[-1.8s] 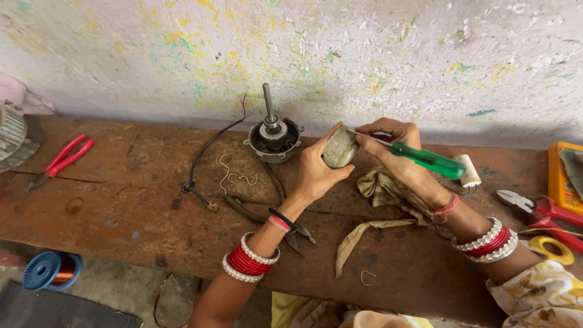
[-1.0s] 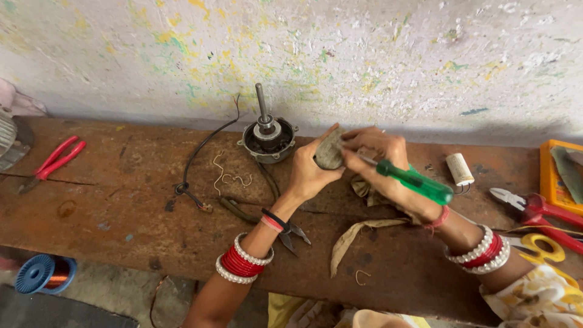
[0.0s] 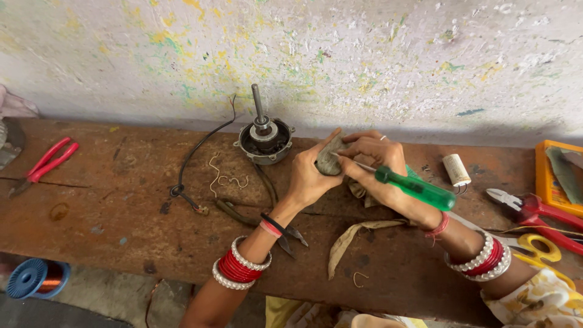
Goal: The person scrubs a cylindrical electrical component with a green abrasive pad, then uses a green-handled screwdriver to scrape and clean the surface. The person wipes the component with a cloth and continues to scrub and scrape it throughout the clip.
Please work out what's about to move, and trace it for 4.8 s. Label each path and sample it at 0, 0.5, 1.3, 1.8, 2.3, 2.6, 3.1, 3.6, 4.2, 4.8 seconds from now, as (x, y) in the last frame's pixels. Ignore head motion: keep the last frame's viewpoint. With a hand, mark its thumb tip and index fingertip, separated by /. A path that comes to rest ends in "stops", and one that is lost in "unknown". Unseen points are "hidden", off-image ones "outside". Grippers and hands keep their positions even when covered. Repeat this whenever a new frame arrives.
green-handled screwdriver: (394, 178) (404, 152) (407, 150) (410, 145) (408, 146) (411, 144) (387, 171) (396, 159) (378, 173) (407, 136)
left hand: (344, 175)/(339, 130) (345, 176)/(342, 129) (345, 176)/(343, 130) (344, 176)/(342, 130) (344, 175)/(342, 129) (345, 177)/(343, 129) (345, 174)/(338, 127) (344, 176)/(337, 128) (343, 172)/(335, 125) (338, 170)/(328, 123)
right hand: (347, 157)/(346, 150) (358, 139)/(356, 133) (359, 138)/(357, 136) (358, 137)/(356, 137) (358, 139)/(356, 137) (357, 139)/(356, 138) (338, 166)/(343, 161) (340, 154)/(340, 151) (331, 164)/(336, 158) (358, 139)/(351, 142)

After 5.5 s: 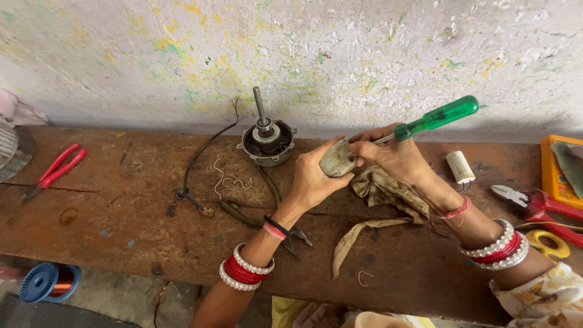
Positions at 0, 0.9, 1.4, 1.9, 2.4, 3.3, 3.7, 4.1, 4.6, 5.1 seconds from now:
green-handled screwdriver: (408, 130) (414, 125) (407, 129) (406, 134) (409, 130) (416, 119) (412, 123) (410, 125) (405, 134) (404, 134)

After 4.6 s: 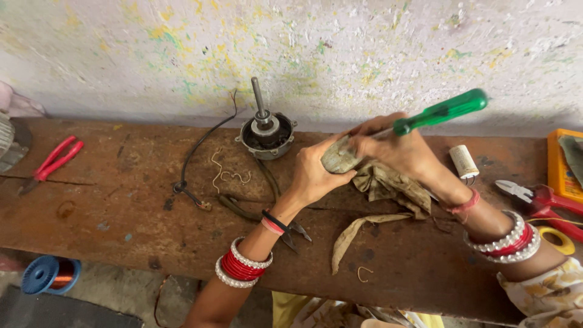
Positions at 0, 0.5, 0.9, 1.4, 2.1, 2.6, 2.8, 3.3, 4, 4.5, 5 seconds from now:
green-handled screwdriver: (409, 124) (409, 124) (411, 125) (415, 122) (412, 129) (415, 121) (409, 130) (405, 133) (419, 117) (416, 119) (420, 114)

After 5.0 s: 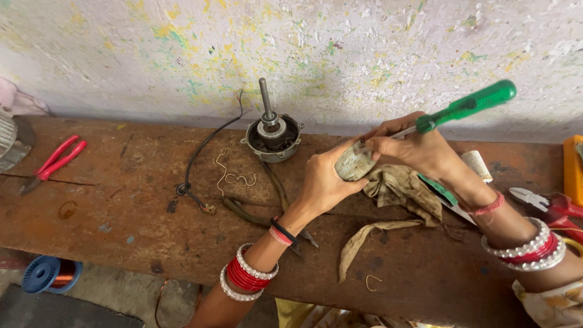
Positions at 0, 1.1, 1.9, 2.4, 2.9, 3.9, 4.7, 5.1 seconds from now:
green-handled screwdriver: (432, 121) (420, 142) (429, 131) (421, 140) (425, 130) (420, 138) (414, 140) (418, 136)
right hand: (369, 144)/(365, 143) (363, 159)/(363, 158) (365, 148)/(365, 151) (361, 154)/(360, 151) (363, 151)/(360, 147) (361, 154)/(362, 153) (356, 159)/(357, 157) (360, 153)/(358, 151)

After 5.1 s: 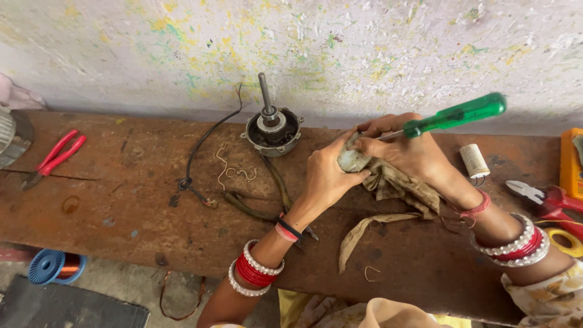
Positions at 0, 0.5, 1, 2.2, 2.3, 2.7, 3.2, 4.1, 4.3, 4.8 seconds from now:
green-handled screwdriver: (420, 127) (429, 117) (428, 118) (417, 131) (414, 134) (411, 135) (414, 136) (429, 121) (408, 142) (407, 143)

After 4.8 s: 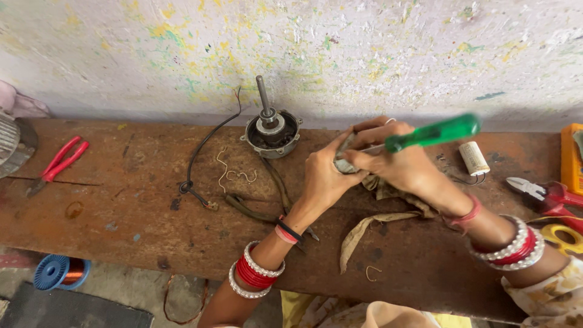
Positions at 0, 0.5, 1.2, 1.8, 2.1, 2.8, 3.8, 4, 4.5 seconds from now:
green-handled screwdriver: (402, 141) (402, 142) (413, 126) (430, 102) (425, 110) (422, 117) (420, 120) (419, 124) (410, 134)
right hand: (349, 150)/(350, 148) (351, 150)/(350, 142) (361, 139)/(360, 141) (366, 126)/(365, 128) (367, 138)/(365, 137) (366, 142)/(363, 142) (363, 146)/(363, 150) (366, 149)/(364, 145) (362, 151)/(361, 152)

